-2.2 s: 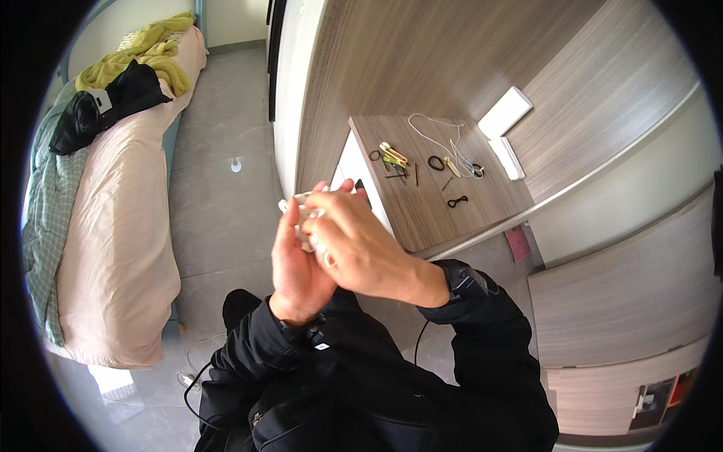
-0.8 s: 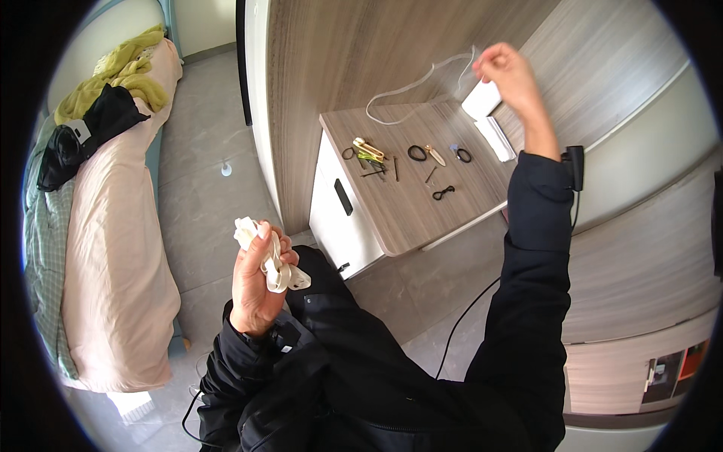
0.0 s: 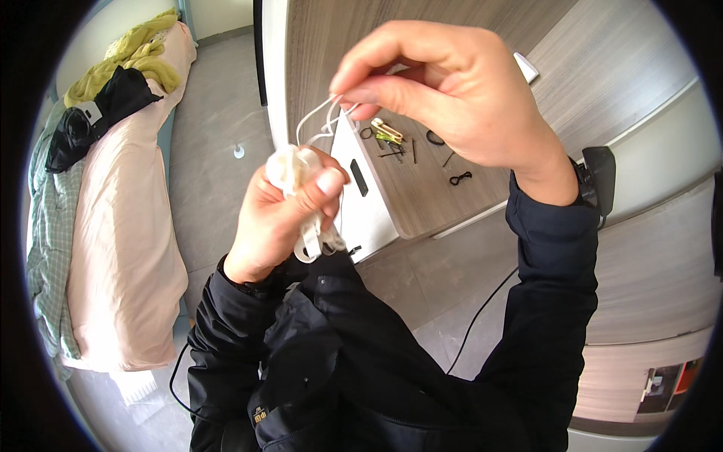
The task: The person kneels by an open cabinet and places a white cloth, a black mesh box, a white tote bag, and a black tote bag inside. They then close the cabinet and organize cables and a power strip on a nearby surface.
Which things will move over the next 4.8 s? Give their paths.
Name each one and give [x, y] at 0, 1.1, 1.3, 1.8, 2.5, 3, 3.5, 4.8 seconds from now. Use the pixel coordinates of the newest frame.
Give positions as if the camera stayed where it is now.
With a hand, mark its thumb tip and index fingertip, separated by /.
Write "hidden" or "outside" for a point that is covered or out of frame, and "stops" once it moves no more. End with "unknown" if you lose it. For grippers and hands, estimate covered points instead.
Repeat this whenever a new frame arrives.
bundled white cable: [303, 201] [252, 251] [244, 254] [247, 256] [255, 261] [252, 279] [280, 269] [284, 264]
white wired earphones: [328, 120] [291, 270] [285, 265] [286, 264] [292, 291] [272, 295] [271, 259] hidden
pile of hair ties and clips: [407, 145] [438, 144] [464, 140] stops
left hand: [332, 170]/[342, 169] [238, 219]/[244, 230] [233, 223]/[239, 237] [234, 226]/[239, 235] [247, 230]/[255, 243] [260, 263]/[254, 265] [300, 288]/[296, 268] [304, 291]/[299, 273]
right hand: [366, 92]/[347, 86] [391, 152]/[384, 131] [439, 147]/[437, 130] [476, 144]/[488, 133] [300, 288]/[271, 236] [272, 292]/[269, 300] [300, 249]/[274, 268] [295, 244]/[279, 268]

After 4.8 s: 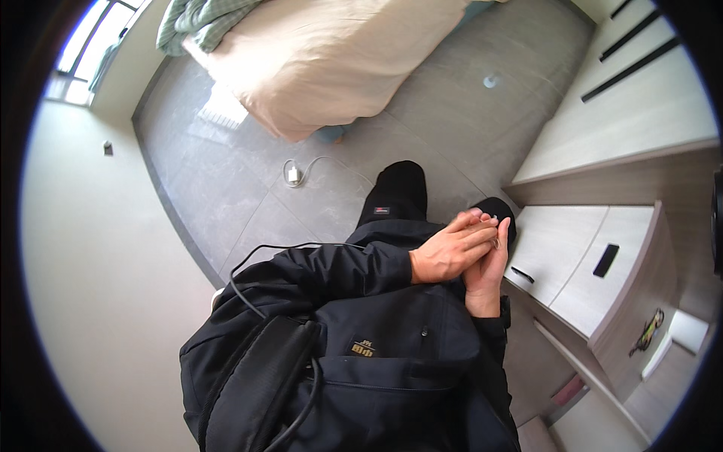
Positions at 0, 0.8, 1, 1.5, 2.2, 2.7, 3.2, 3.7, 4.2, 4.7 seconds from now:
bundled white cable: [490, 224] [501, 278] [500, 295] [488, 286] [400, 221] [561, 344] [649, 401] [650, 353] [630, 413] [603, 353]
white charger with cable: [294, 175] [294, 175] [293, 173] [300, 191] [360, 209] [552, 312] [668, 395] [657, 341] stops
left hand: [475, 258]/[492, 245] [316, 189]/[300, 175] [314, 186]/[298, 171] [311, 190]/[310, 194] [387, 216]/[381, 200] [424, 193]/[426, 165] [617, 262]/[614, 264] [664, 250]/[667, 241] [672, 240]/[671, 232] [669, 250]/[671, 247]
right hand: [511, 222]/[485, 220] [509, 251]/[498, 253] [510, 270]/[502, 280] [494, 259]/[488, 274] [387, 221]/[388, 201] [537, 324]/[580, 291] [660, 385]/[664, 386] [647, 342]/[662, 339] [629, 395]/[629, 395] [596, 332]/[605, 343]

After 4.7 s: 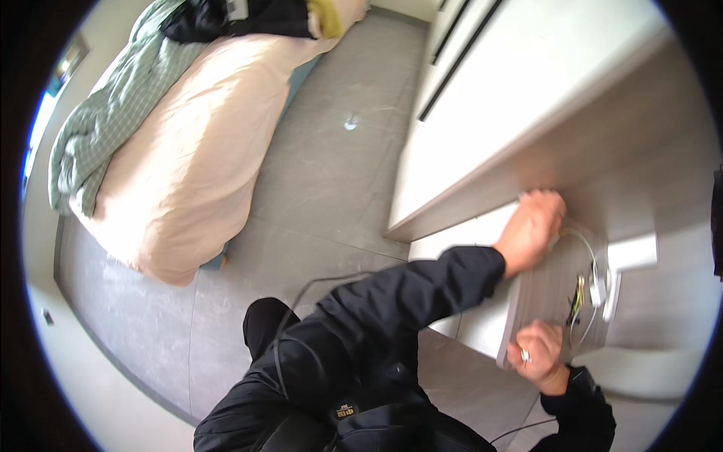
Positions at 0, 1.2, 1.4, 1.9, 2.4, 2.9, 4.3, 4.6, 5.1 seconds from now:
bundled white cable: [524, 355] [359, 172] [363, 56] outside outside hidden outside outside outside
left hand: [555, 222]/[557, 217] [160, 232]/[176, 233] [190, 97]/[203, 100] outside outside outside outside outside outside
right hand: [505, 344]/[522, 345] [332, 134]/[363, 173] [352, 37]/[355, 62] outside outside outside outside outside unknown

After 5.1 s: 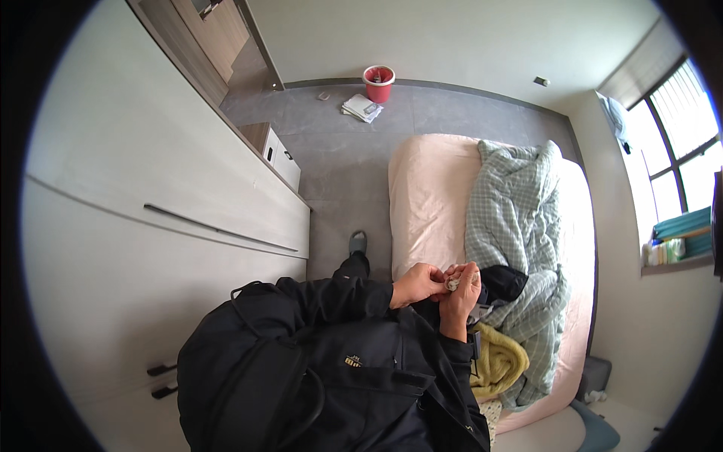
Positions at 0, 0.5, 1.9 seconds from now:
bundled white cable: [455, 282] [423, 154] [371, 51]
left hand: [451, 286]/[447, 287] [415, 158]/[422, 164] [291, 155]/[294, 157]
right hand: [474, 264]/[461, 273] [431, 136]/[424, 140] [365, 42]/[368, 49]

